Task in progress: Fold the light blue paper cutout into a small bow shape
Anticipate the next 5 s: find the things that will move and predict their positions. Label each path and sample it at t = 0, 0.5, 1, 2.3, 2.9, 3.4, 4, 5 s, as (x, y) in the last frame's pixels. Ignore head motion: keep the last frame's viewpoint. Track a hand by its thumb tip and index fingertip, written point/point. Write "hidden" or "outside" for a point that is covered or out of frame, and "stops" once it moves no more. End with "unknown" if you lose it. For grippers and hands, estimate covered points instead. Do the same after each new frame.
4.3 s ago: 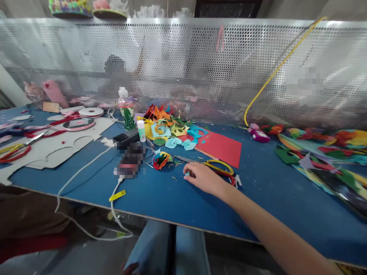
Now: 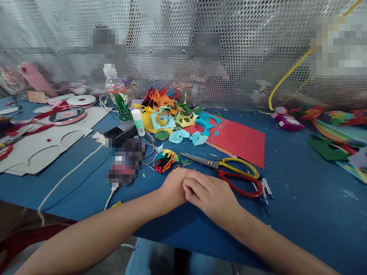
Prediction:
light blue paper cutout: (198, 138) (198, 138) (198, 138) (201, 140) (206, 156) (205, 157) (205, 170) (204, 201)
left hand: (193, 187)/(195, 190) (195, 188)/(190, 192) (207, 187)/(199, 187) (198, 168)/(198, 165) (204, 158)/(204, 157) (206, 161)/(205, 158) (206, 163)/(202, 160) (201, 192)/(205, 197)
right hand: (187, 185)/(185, 188) (190, 183)/(188, 189) (210, 168)/(208, 180) (202, 140)/(202, 136) (207, 159)/(204, 149) (208, 161)/(207, 155) (208, 165)/(206, 161) (210, 195)/(206, 198)

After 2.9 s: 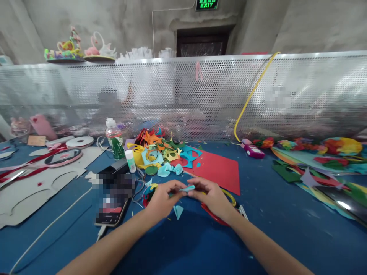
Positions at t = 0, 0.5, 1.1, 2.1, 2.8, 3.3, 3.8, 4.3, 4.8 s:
light blue paper cutout: (188, 189) (186, 190) (186, 202) (192, 236) (193, 236) (192, 234) (194, 235) (189, 218) (186, 202)
left hand: (186, 191)/(187, 190) (188, 194)/(188, 191) (187, 195)/(186, 193) (189, 228)/(194, 234) (189, 229)/(192, 234) (188, 233)/(189, 240) (190, 229)/(192, 231) (192, 209)/(193, 212) (187, 198)/(190, 200)
right hand: (189, 191)/(187, 183) (190, 194)/(190, 188) (191, 198)/(190, 194) (198, 230)/(195, 235) (198, 229)/(196, 232) (202, 231)/(200, 238) (201, 225)/(199, 223) (197, 208)/(196, 211) (192, 199)/(189, 199)

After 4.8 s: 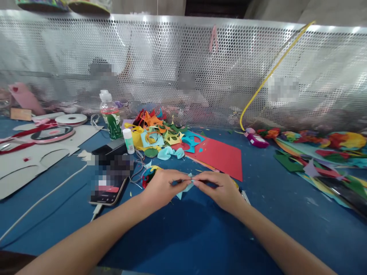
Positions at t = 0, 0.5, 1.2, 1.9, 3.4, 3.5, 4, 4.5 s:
light blue paper cutout: (189, 184) (193, 190) (198, 189) (199, 191) (199, 193) (199, 193) (199, 203) (198, 192)
left hand: (189, 180)/(193, 183) (192, 192)/(193, 197) (195, 189)/(201, 188) (196, 189)/(200, 189) (197, 193)/(197, 187) (197, 194)/(197, 190) (198, 201)/(193, 198) (198, 188)/(193, 182)
right hand: (195, 181)/(191, 181) (198, 189)/(197, 194) (202, 186)/(201, 189) (203, 186)/(202, 189) (203, 189)/(202, 194) (202, 191)/(201, 195) (197, 195)/(197, 201) (205, 189)/(202, 191)

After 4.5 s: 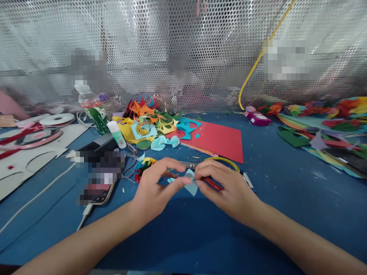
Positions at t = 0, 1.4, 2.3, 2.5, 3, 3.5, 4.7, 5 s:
light blue paper cutout: (191, 183) (188, 216) (189, 214) (189, 214) (190, 214) (190, 213) (190, 215) (191, 205)
left hand: (190, 179)/(184, 172) (188, 206)/(188, 198) (185, 205)/(188, 207) (186, 207)/(188, 206) (185, 206)/(192, 210) (185, 207)/(189, 211) (186, 204)/(189, 207) (191, 196)/(191, 200)
right hand: (199, 179)/(195, 181) (191, 201)/(188, 201) (192, 202)/(192, 206) (193, 202)/(192, 205) (193, 203)/(191, 209) (198, 206)/(200, 211) (197, 202)/(196, 205) (196, 193)/(194, 193)

